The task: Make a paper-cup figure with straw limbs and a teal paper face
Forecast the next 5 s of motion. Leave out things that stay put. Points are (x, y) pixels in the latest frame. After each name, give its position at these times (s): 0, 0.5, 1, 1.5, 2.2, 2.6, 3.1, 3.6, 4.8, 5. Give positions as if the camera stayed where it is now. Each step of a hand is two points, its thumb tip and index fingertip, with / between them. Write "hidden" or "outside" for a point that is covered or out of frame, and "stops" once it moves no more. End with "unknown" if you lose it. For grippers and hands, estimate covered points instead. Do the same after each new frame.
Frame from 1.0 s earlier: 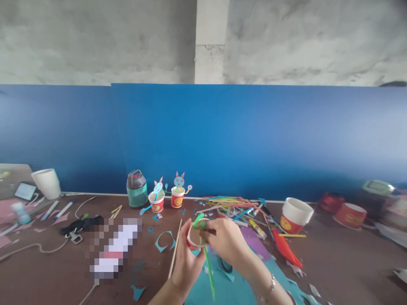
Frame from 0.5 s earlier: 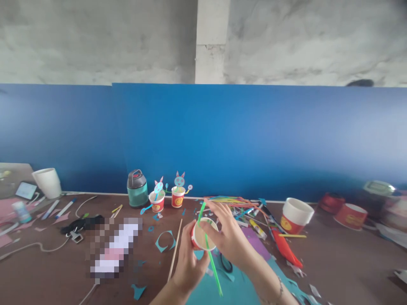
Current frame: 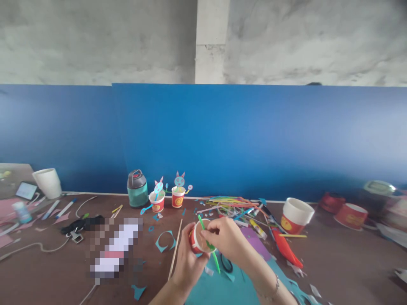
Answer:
joined green bendy straws: (208, 241) (212, 245) (215, 246) hidden hidden hidden hidden hidden (218, 263) (220, 263)
right hand: (206, 232)/(216, 243) (210, 229)/(209, 239) (213, 237)/(211, 249) (212, 235)/(210, 246) (207, 232)/(207, 243) (208, 232)/(206, 243) (206, 232)/(206, 241) (206, 231)/(207, 239) (210, 228)/(209, 237) (210, 227)/(209, 237)

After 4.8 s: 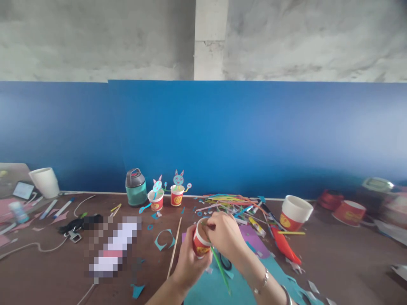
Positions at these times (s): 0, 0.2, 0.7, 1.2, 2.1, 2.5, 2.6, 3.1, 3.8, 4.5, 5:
red and white paper cup: (202, 239) (203, 239) (204, 241) (205, 239) (201, 236) (209, 243) (210, 245) (195, 235) (194, 234) (207, 244) (206, 242)
joined green bendy straws: (218, 261) (219, 261) (224, 262) (219, 253) (211, 247) (212, 246) (213, 247) (195, 230) (190, 223) (205, 238) (204, 233)
left hand: (207, 251)/(200, 227) (207, 251)/(199, 226) (208, 249)/(204, 226) (208, 249)/(205, 227) (207, 248)/(201, 224) (215, 259)/(207, 230) (216, 261)/(208, 231) (209, 241)/(206, 232) (208, 239)/(207, 233) (218, 262)/(217, 249) (218, 259)/(216, 242)
right hand: (209, 227)/(208, 235) (210, 226)/(208, 235) (211, 225)/(210, 236) (212, 228)/(208, 235) (207, 219)/(206, 228) (206, 220)/(210, 230) (207, 223)/(209, 228) (205, 214)/(207, 217) (202, 208)/(206, 218) (209, 231)/(206, 231) (205, 225)/(201, 220)

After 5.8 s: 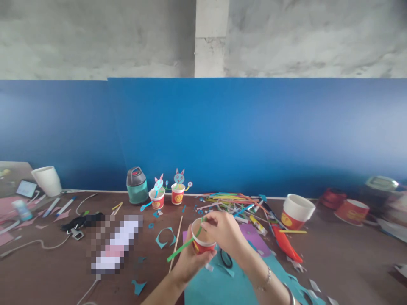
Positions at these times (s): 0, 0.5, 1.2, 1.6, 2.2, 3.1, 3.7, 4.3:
red and white paper cup: (204, 239) (208, 244) (208, 242) (208, 240) (206, 237) (204, 237) (192, 226) (197, 229)
joined green bendy straws: (200, 230) (208, 227) (209, 233) (209, 229) (206, 224) (203, 230) (187, 214) (192, 215)
left hand: (217, 249)/(211, 222) (211, 251)/(209, 229) (217, 255)/(207, 225) (216, 253)/(206, 223) (216, 248)/(205, 221) (214, 247)/(205, 222) (194, 227)/(188, 222) (197, 230)/(191, 217)
right hand: (205, 224)/(207, 229) (219, 231)/(211, 226) (212, 229)/(211, 232) (209, 220)/(208, 226) (210, 219)/(206, 220) (207, 222)/(202, 224) (209, 217)/(210, 212) (208, 210)/(202, 209)

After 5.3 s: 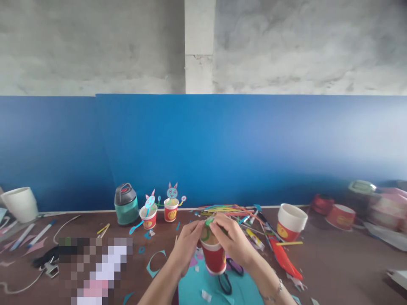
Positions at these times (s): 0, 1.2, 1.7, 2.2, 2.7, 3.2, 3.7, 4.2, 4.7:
red and white paper cup: (214, 252) (207, 256) (209, 254) (209, 258) (212, 259) (206, 241) (211, 246) (207, 237) (207, 234)
joined green bendy straws: (209, 226) (207, 228) (208, 226) (204, 230) (206, 233) (200, 226) (200, 222) (199, 218) (200, 216)
left hand: (205, 221)/(210, 230) (206, 221)/(205, 236) (207, 223)/(209, 234) (210, 235)/(208, 236) (208, 228)/(208, 236) (197, 217)/(194, 232) (195, 218)/(191, 236) (193, 213)/(200, 208) (197, 215)/(194, 218)
right hand: (211, 222)/(220, 236) (209, 221)/(206, 229) (210, 225)/(208, 227) (208, 229)/(211, 238) (211, 228)/(212, 235) (206, 259)/(200, 226) (212, 250)/(205, 259) (205, 259)/(201, 233) (203, 252)/(199, 230)

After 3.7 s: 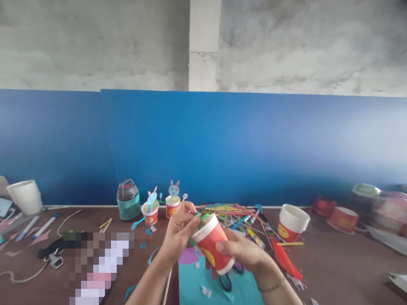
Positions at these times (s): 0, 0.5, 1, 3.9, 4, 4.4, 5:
red and white paper cup: (213, 243) (209, 234) (209, 231) (216, 249) (217, 250) (214, 240) (210, 250)
joined green bendy straws: (203, 219) (201, 215) (202, 214) (211, 229) (211, 229) (209, 219) (212, 227)
left hand: (198, 215)/(193, 233) (196, 210)/(202, 205) (199, 212)/(196, 215) unknown
right hand: (214, 246)/(207, 256) (207, 255)/(203, 231) (205, 248)/(201, 227) (221, 210)/(215, 218) (222, 210)/(216, 217) (232, 203)/(227, 210) (219, 227)/(224, 237)

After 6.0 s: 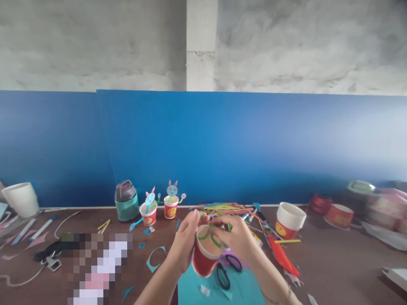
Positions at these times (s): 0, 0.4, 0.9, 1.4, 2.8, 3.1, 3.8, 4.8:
red and white paper cup: (207, 252) (212, 237) (213, 240) (211, 225) (211, 234) (210, 232) (186, 232) (182, 233)
joined green bendy straws: (209, 233) (216, 220) (218, 222) (210, 207) (207, 212) (207, 210) (185, 215) (171, 225)
left hand: (199, 211)/(205, 217) (224, 249)/(217, 226) (226, 249)/(217, 221) (206, 216)/(210, 209) (192, 210)/(197, 206) (196, 212)/(193, 203) (192, 226)/(190, 218) (178, 232)/(158, 225)
right hand: (209, 226)/(208, 228) (219, 212)/(218, 213) (216, 215)/(216, 215) (208, 232)/(207, 213) (209, 242)/(203, 221) (207, 240)/(204, 222) (217, 237)/(215, 229) (222, 259)/(221, 250)

